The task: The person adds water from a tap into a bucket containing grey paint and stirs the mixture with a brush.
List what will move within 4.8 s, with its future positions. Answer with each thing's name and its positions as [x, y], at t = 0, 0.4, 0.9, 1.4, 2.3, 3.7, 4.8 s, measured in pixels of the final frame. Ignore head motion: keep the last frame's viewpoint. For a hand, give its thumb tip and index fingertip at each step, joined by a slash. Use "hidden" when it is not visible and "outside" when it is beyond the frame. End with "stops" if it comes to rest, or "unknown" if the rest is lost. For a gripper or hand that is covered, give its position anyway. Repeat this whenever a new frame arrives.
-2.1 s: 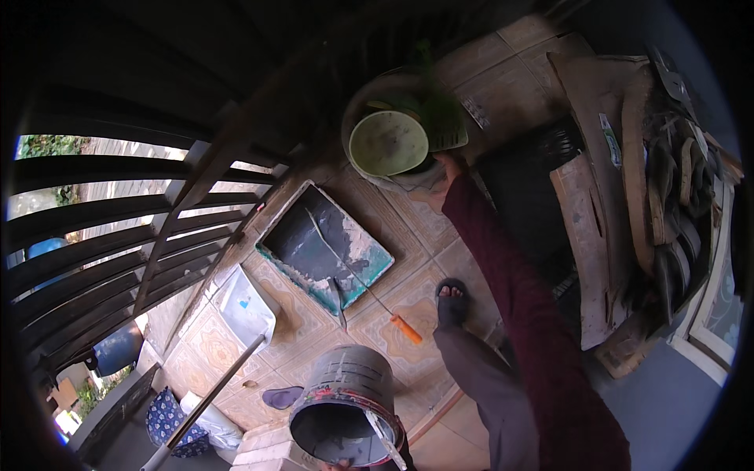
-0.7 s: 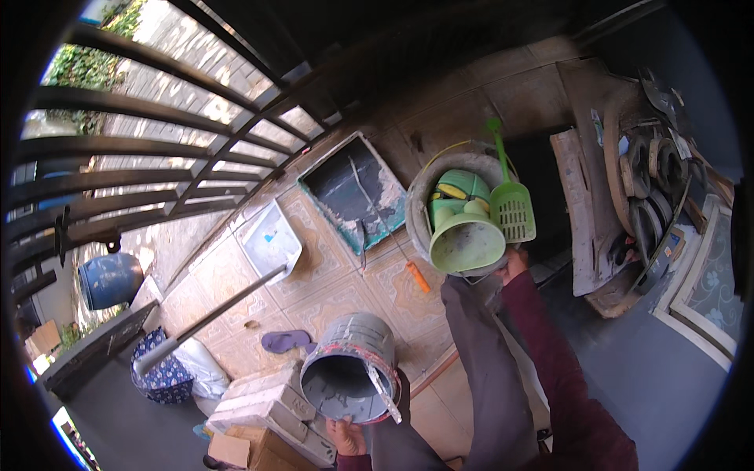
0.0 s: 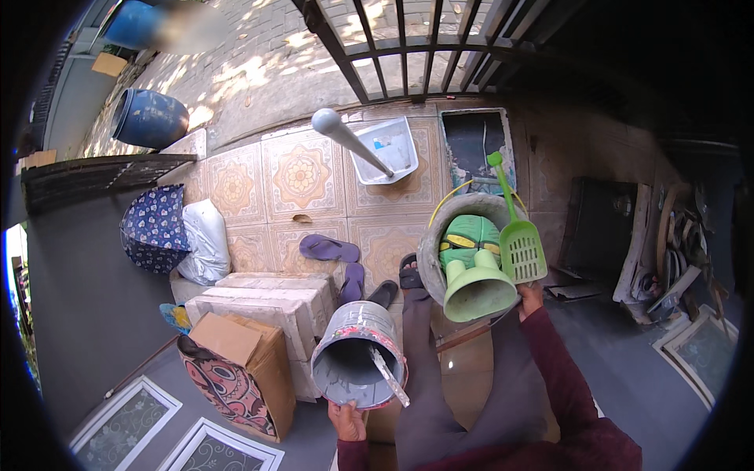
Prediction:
grey paint bucket: [358, 357] [351, 376] [366, 373] [397, 371] [347, 348] [694, 143] hidden
bucket with green pots and scoop: [475, 253] [300, 260] [227, 268] [219, 262] [230, 264] hidden hidden
paint-stained stirring brush: [388, 374] [382, 397] [395, 384] [426, 377] [373, 364] [696, 176] hidden
left hand: [351, 403]/[337, 384] [347, 420]/[337, 405] [371, 414]/[364, 406] [402, 418]/[400, 415] [333, 392]/[321, 369] [697, 148]/[688, 135] unknown
right hand: [513, 285]/[514, 270] [418, 265]/[417, 248] [319, 232]/[329, 214] [278, 246]/[294, 223] [527, 335]/[531, 331] [633, 302]/[626, 301] [690, 179]/[683, 180]

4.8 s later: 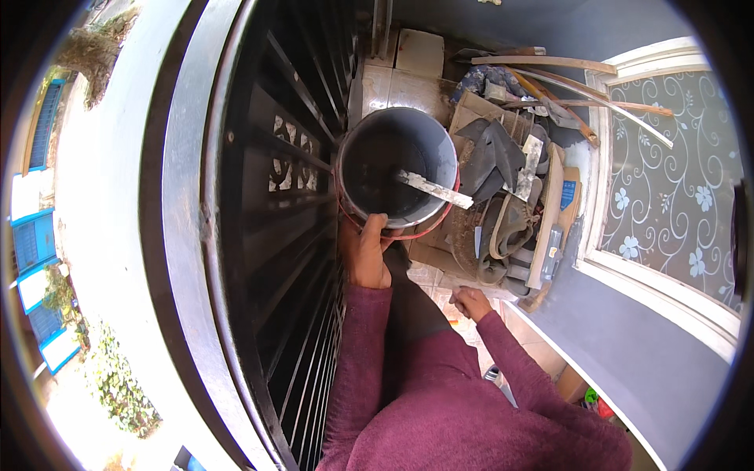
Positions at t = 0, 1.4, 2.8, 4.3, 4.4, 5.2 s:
grey paint bucket: [397, 172] [407, 38] [451, 14] [470, 16] stops
paint-stained stirring brush: [432, 188] [428, 50] [457, 20] [477, 23] stops
left hand: [382, 219]/[369, 198] [387, 51]/[380, 49] [438, 13]/[434, 15] [459, 15]/[456, 16] stops
right hand: [455, 290]/[453, 303] [474, 117]/[479, 137] [504, 14]/[508, 8] [495, 18]/[498, 13] stops

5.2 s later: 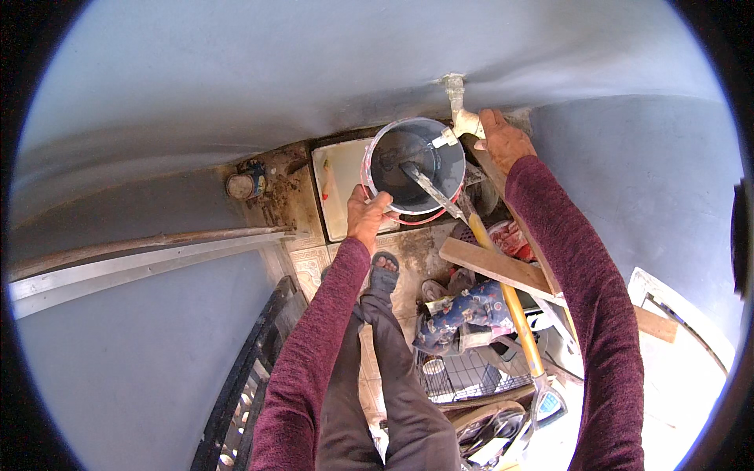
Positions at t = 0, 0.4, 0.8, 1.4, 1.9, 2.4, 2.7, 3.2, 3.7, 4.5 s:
grey paint bucket: [415, 167] [414, 169] [412, 169] [411, 169] [411, 169] [413, 171] [410, 174] [411, 174] [403, 179] [386, 209]
paint-stained stirring brush: [431, 190] [430, 191] [428, 191] [427, 192] [426, 193] [426, 194] [423, 195] [419, 181] [401, 177] [393, 196]
left hand: [388, 197]/[383, 189] [387, 195]/[382, 186] [384, 196]/[380, 189] [384, 196]/[379, 189] [383, 197]/[377, 191] [383, 196]/[379, 189] [382, 198]/[377, 190] [385, 199]/[379, 193] [375, 207]/[370, 197] [356, 240]/[352, 232]
right hand: [482, 141]/[487, 122] [480, 141]/[486, 121] [481, 141]/[488, 123] [482, 142]/[487, 122] [482, 143]/[487, 116] [486, 131]/[490, 135] [449, 212]/[468, 211] [432, 188]/[434, 181] [416, 180]/[416, 172] [404, 207]/[403, 201]

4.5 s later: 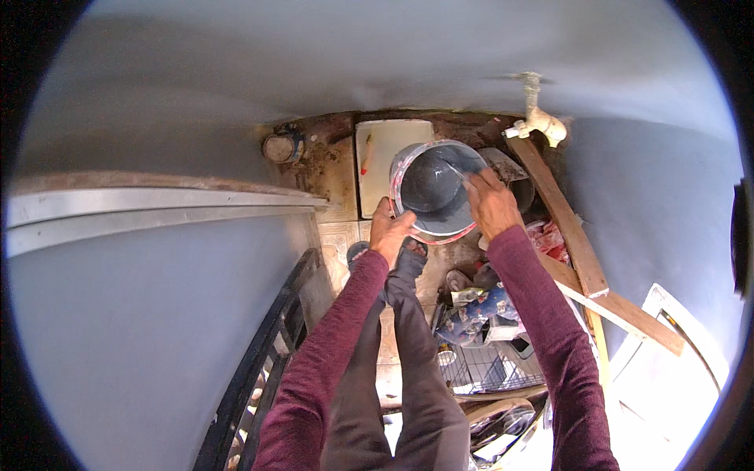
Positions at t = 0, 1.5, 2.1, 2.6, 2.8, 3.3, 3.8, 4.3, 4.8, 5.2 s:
grey paint bucket: [439, 190] [394, 254] [409, 255] [399, 256] stops
paint-stained stirring brush: [459, 175] [404, 267] [408, 265] [407, 270] [401, 260] [399, 265] [403, 264] [395, 267] [397, 256] [399, 268]
left hand: [413, 215]/[407, 207] [373, 275]/[369, 258] [390, 268]/[385, 261] [380, 271]/[375, 262] [367, 295]/[354, 285] [378, 393]/[358, 374] [381, 393]/[368, 374] [377, 406]/[361, 388] [373, 395]/[361, 377] [377, 393]/[365, 375]
right hand: [470, 188]/[469, 182] [405, 276]/[407, 272] [418, 276]/[416, 268] [410, 282]/[410, 279] [402, 267]/[402, 262] [402, 274]/[401, 270] [407, 272]/[407, 270] [403, 277]/[402, 275] [397, 273]/[398, 265] [407, 279]/[407, 276]

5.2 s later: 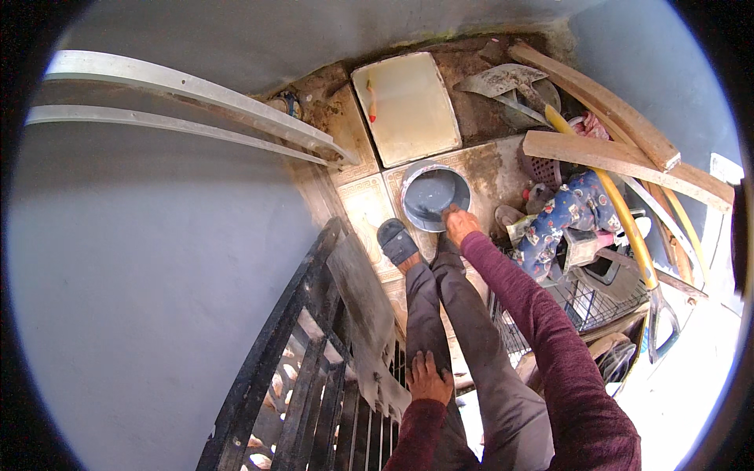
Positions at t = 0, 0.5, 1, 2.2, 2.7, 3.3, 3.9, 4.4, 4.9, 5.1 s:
paint-stained stirring brush: [438, 213] [433, 198] [449, 191] [434, 204] [450, 182] [441, 198] [446, 197] [447, 206] [443, 208] [450, 198]
right hand: [451, 223]/[450, 220] [440, 213]/[439, 207] [453, 202]/[451, 200] [442, 215]/[438, 210] [457, 196]/[455, 188] [450, 213]/[447, 209] [451, 212]/[451, 208] [451, 221]/[451, 215] [450, 217]/[453, 212] [452, 214]/[455, 207]

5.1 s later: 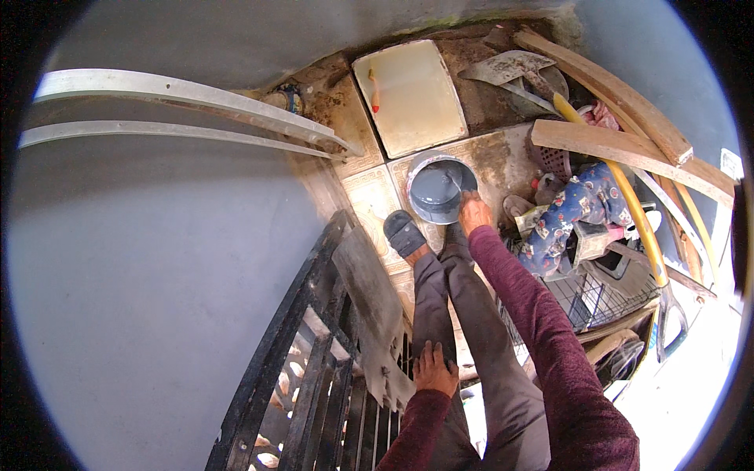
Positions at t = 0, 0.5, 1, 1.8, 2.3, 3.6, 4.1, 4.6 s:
paint-stained stirring brush: [458, 188] [448, 198] [456, 188] [450, 203] [459, 191] [453, 197] [456, 184] [454, 201]

